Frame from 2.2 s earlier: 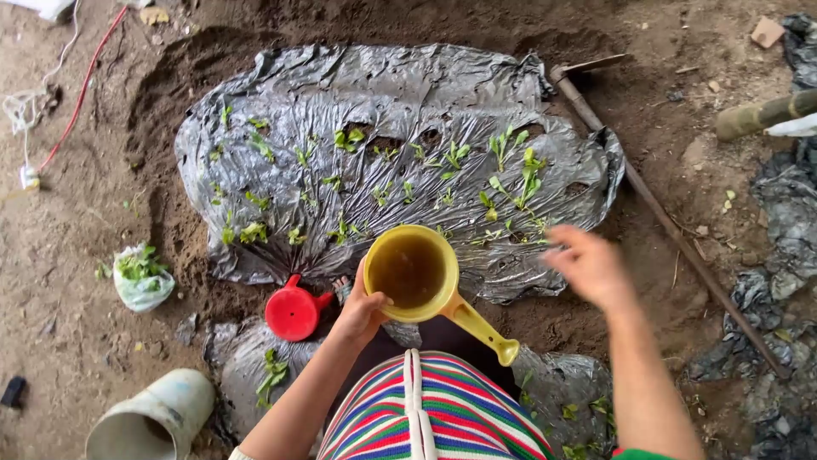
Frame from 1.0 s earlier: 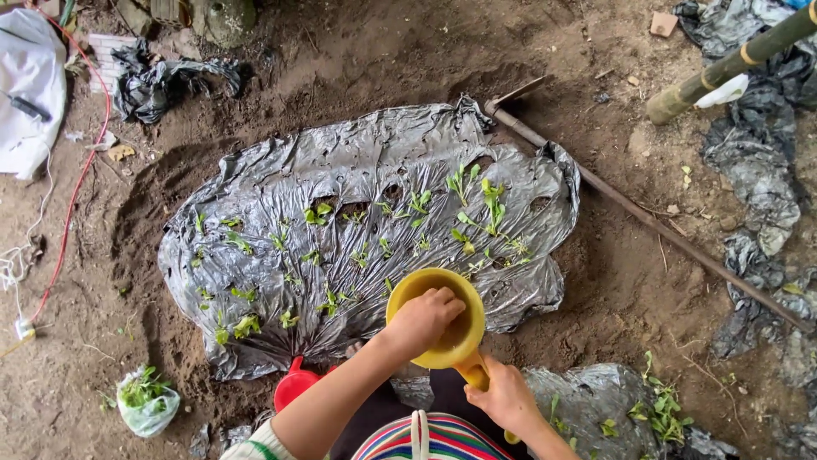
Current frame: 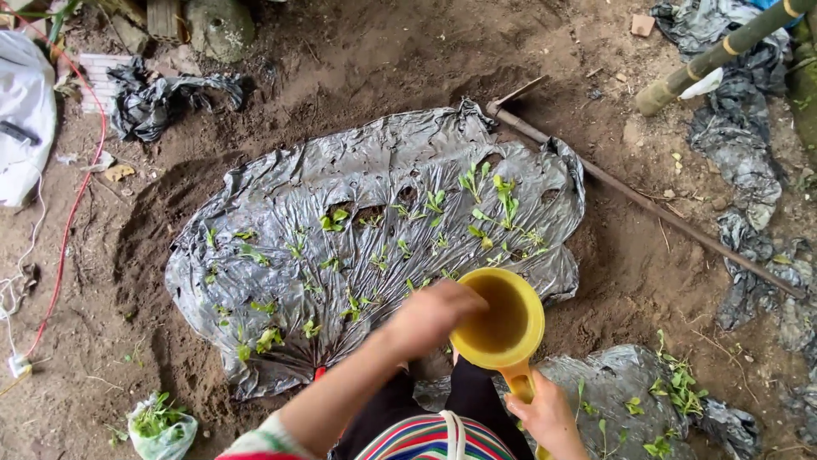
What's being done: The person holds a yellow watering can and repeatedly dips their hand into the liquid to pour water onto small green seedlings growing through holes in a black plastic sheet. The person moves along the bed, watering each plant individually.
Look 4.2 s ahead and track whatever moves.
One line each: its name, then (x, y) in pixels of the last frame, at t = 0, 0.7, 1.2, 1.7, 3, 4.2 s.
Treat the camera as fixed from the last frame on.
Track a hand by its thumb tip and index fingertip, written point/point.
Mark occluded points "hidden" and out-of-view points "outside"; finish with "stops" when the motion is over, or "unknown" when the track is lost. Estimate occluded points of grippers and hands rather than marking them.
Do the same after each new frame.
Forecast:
yellow plastic water scoop with handle: (500, 326) (457, 343) (444, 349) (422, 349) (410, 350) (420, 359)
left hand: (452, 317)/(485, 304) (154, 253)/(152, 226) (168, 316)/(146, 278) (419, 349)/(425, 340) (404, 334)/(406, 336) (252, 336)/(269, 294)
right hand: (508, 394)/(523, 391) (469, 415)/(487, 415) (458, 422)/(479, 423) (442, 419)/(458, 412) (430, 421)/(448, 415) (440, 433)/(455, 426)

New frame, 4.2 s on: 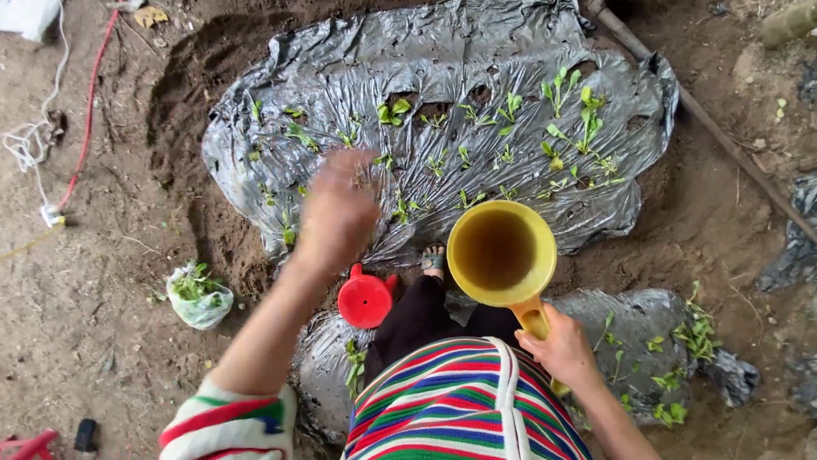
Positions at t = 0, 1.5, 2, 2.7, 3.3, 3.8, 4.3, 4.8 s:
left hand: (356, 204)/(377, 162) (205, 252)/(176, 192) (533, 248)/(539, 243) (498, 259)/(511, 249) (256, 148)/(225, 101) (378, 206)/(382, 179) (518, 257)/(526, 236) (243, 119)/(218, 88)

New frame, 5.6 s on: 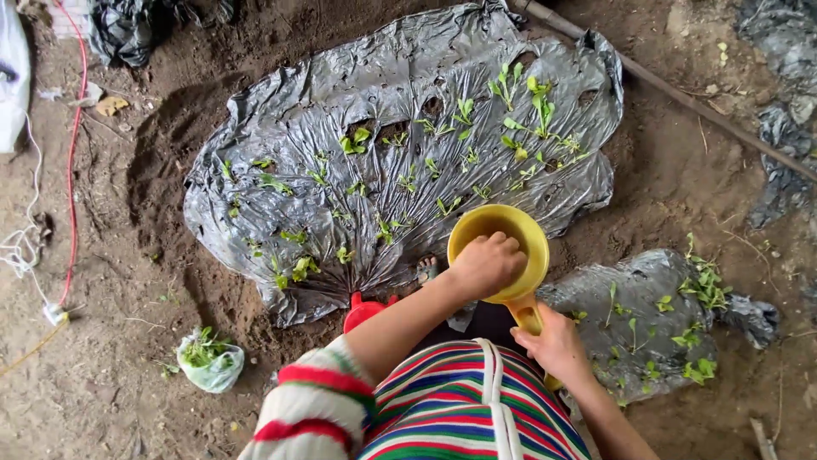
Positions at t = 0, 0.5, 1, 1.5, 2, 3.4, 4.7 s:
yellow plastic water scoop with handle: (502, 262) (529, 272) (603, 240) (663, 209) (644, 193) (646, 201) (656, 216)
left hand: (514, 267)/(513, 266) (447, 147)/(466, 126) (428, 171)/(426, 140) (480, 177)/(462, 148) (639, 196)/(636, 199) (698, 175)/(714, 160) (459, 126)/(465, 116)
right hand: (513, 329)/(529, 327) (534, 340)/(545, 342) (619, 305)/(634, 307) (690, 274)/(704, 271) (678, 256)/(680, 247) (671, 267)/(683, 262) (683, 289)/(696, 286)

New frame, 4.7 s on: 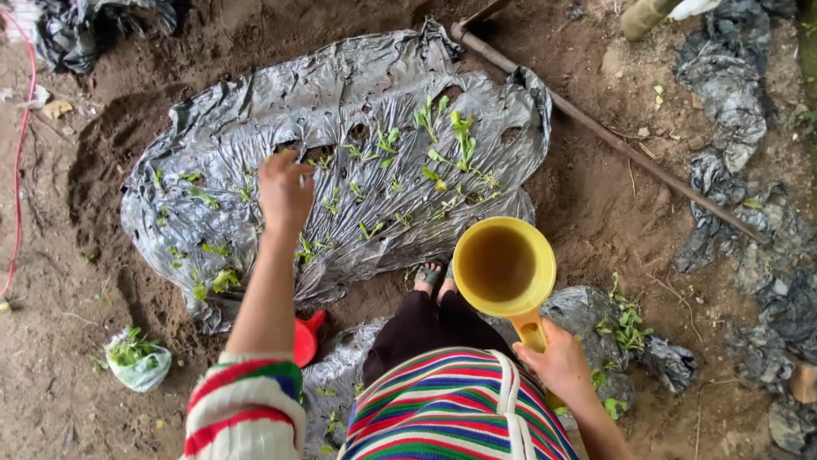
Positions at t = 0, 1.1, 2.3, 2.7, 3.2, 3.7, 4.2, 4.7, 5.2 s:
yellow plastic water scoop with handle: (507, 273) (513, 291) (542, 277) (598, 263) (622, 257) (641, 253) (631, 252) (574, 231) (522, 235)
left hand: (309, 175)/(312, 167) (331, 92)/(344, 87) (570, 233)/(590, 226) (522, 72)/(533, 62) (510, 118)/(512, 122) (541, 184)/(530, 155) (626, 256)/(570, 223) (557, 257)/(528, 216) (515, 264)/(455, 234)
right hand: (516, 348)/(531, 346) (501, 362)/(516, 367) (544, 344)/(555, 341) (598, 332)/(609, 334) (623, 325)/(633, 327) (642, 328)/(647, 323) (631, 327)/(638, 320) (613, 281)/(616, 248) (501, 238)/(499, 235)

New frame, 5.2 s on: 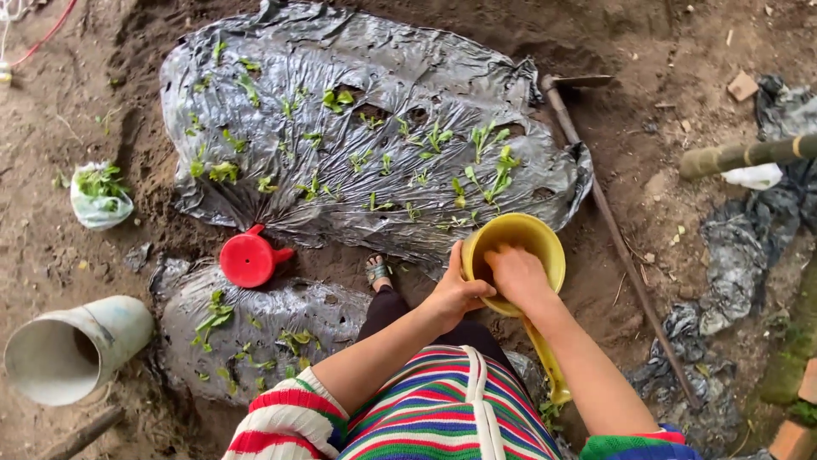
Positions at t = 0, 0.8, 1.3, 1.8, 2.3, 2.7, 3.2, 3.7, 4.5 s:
yellow plastic water scoop with handle: (516, 271) (420, 251) (436, 250) (447, 255) (355, 247) (364, 236) (381, 240) (309, 239) (354, 244)
left hand: (498, 290)/(458, 240) (402, 274)/(384, 239) (417, 272)/(394, 237) (426, 276)/(413, 241) (340, 274)/(319, 244) (349, 260)/(325, 233) (358, 263)/(339, 230) (296, 266)/(279, 240) (330, 266)/(308, 237)
right hand: (492, 267)/(492, 264) (694, 124)/(701, 118) (493, 216)/(490, 196) (470, 173)/(474, 158) (617, 41)/(625, 52) (386, 213)/(382, 198) (336, 150)/(338, 133) unknown

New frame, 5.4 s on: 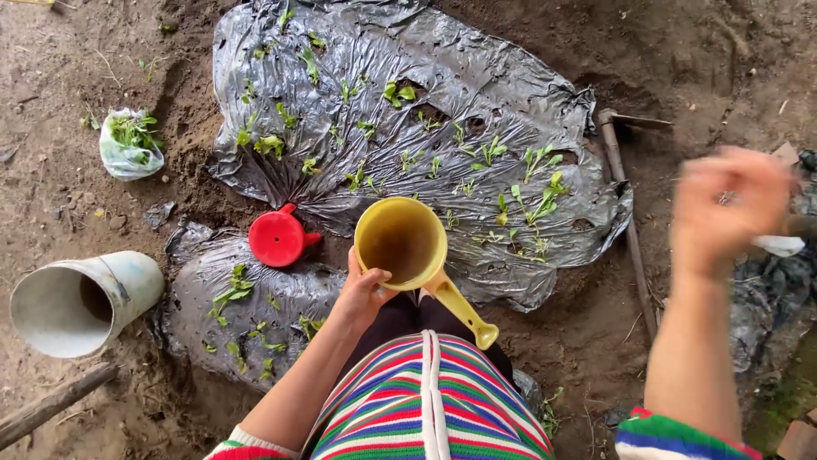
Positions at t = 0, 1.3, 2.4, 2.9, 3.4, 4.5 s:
yellow plastic water scoop with handle: (406, 249) (417, 254) (429, 260) (396, 253) (415, 255) (411, 259)
left hand: (389, 277)/(368, 237) (402, 282)/(377, 240) (413, 293)/(385, 243) (383, 283)/(356, 246) (402, 284)/(379, 245) (395, 287)/(380, 250)

